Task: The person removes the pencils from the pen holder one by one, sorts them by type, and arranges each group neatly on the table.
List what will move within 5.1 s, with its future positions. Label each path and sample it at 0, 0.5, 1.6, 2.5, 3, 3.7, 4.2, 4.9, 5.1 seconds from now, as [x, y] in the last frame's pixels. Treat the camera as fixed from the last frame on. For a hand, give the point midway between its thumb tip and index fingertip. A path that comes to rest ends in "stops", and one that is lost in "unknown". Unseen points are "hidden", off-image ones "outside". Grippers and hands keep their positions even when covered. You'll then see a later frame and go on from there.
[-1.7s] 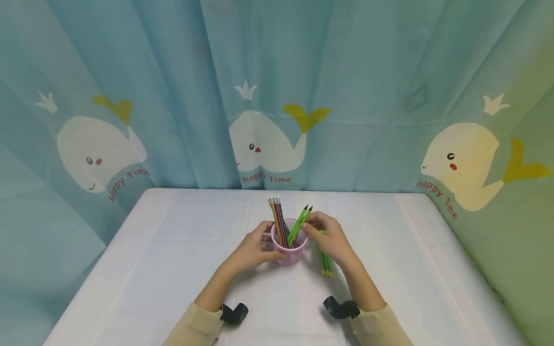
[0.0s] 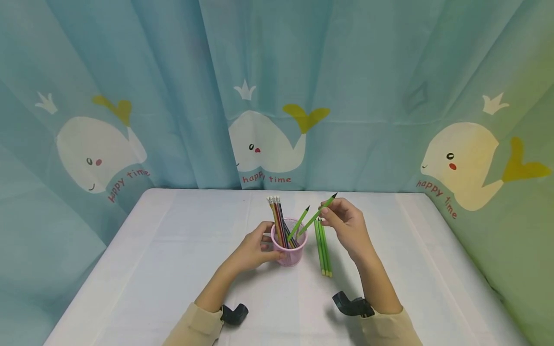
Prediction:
green pencil: [317, 215] [328, 210] [338, 219] [340, 229] [336, 236] [333, 246] [333, 247] stops
right hand: [323, 209] [334, 203] [340, 202] [341, 212] [336, 218] [330, 229] stops

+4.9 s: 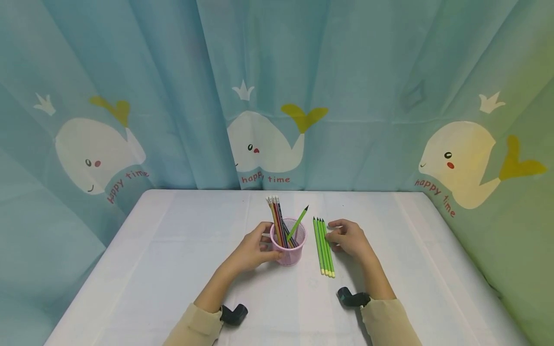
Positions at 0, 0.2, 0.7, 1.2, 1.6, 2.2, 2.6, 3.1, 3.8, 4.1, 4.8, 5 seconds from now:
green pencil: [298, 223] [298, 223] [298, 223] [298, 223] [298, 223] [298, 223] [299, 224] [302, 225] [310, 220] [316, 215] [334, 208] [335, 209]
right hand: [328, 231] [328, 231] [321, 223] [308, 220] [302, 221] [299, 224] [301, 224] [306, 220] [317, 213] [324, 209] [341, 199] [342, 199]

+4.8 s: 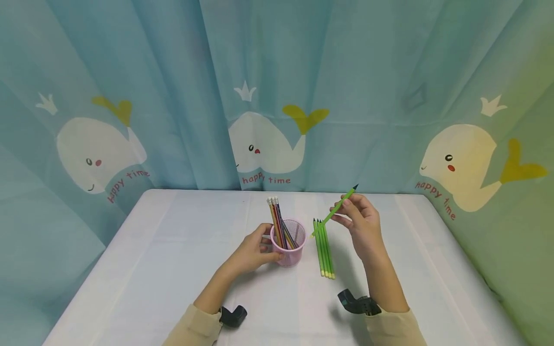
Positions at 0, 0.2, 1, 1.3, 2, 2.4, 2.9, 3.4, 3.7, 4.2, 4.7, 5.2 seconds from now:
green pencil: [335, 210] [336, 210] [338, 225] [339, 230] [337, 242] [336, 247] [334, 246] [332, 249] [332, 249] hidden hidden hidden
left hand: [280, 243] [280, 244] [280, 242] [280, 243] [280, 243] [281, 242] [281, 242] [281, 242] [280, 241] [271, 225] [272, 222] [275, 221]
right hand: [342, 201] [342, 201] [341, 207] [340, 212] [335, 224] [334, 228] [333, 228] [332, 224] [319, 218] [299, 234] [291, 240] [291, 241]

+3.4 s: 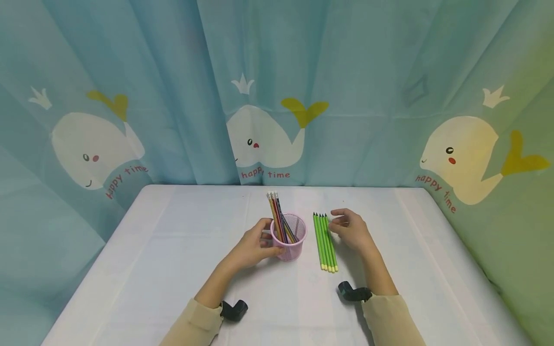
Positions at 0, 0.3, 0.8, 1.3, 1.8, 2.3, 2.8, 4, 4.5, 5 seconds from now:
yellow striped pencil: hidden hidden [275, 216] [275, 216] [275, 216] [275, 216] [271, 217] [252, 205] [247, 208] [236, 214]
left hand: [280, 237] [280, 236] [271, 220] [271, 217] [275, 216] [275, 216] [270, 213] [252, 199] [246, 198] [236, 199]
right hand: [331, 219] [319, 212] [298, 229] [291, 235] stops

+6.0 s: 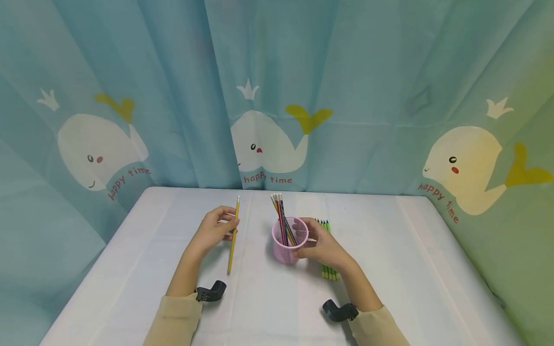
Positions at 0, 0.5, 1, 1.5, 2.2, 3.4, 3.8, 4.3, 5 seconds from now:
yellow striped pencil: [234, 235] [234, 242] [234, 248] [235, 251] stops
yellow striped pencil: [281, 218] [281, 218] [281, 218] [281, 218] [281, 218] [281, 218] [278, 221] [272, 217] [263, 213]
left hand: [236, 217] [236, 226] [238, 233] [238, 235] [246, 220] [282, 226] [280, 224] [273, 217] [261, 210]

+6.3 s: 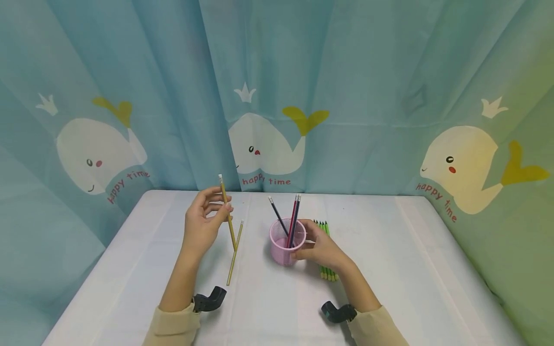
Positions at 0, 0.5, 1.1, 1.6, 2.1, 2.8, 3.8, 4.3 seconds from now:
yellow striped pencil: [228, 213] [225, 216] [223, 230] [223, 236] [224, 241] [224, 248] [227, 252] [232, 253]
left hand: [226, 197] [222, 199] [226, 207] [227, 214] [228, 220] [228, 229] [233, 235] [233, 235]

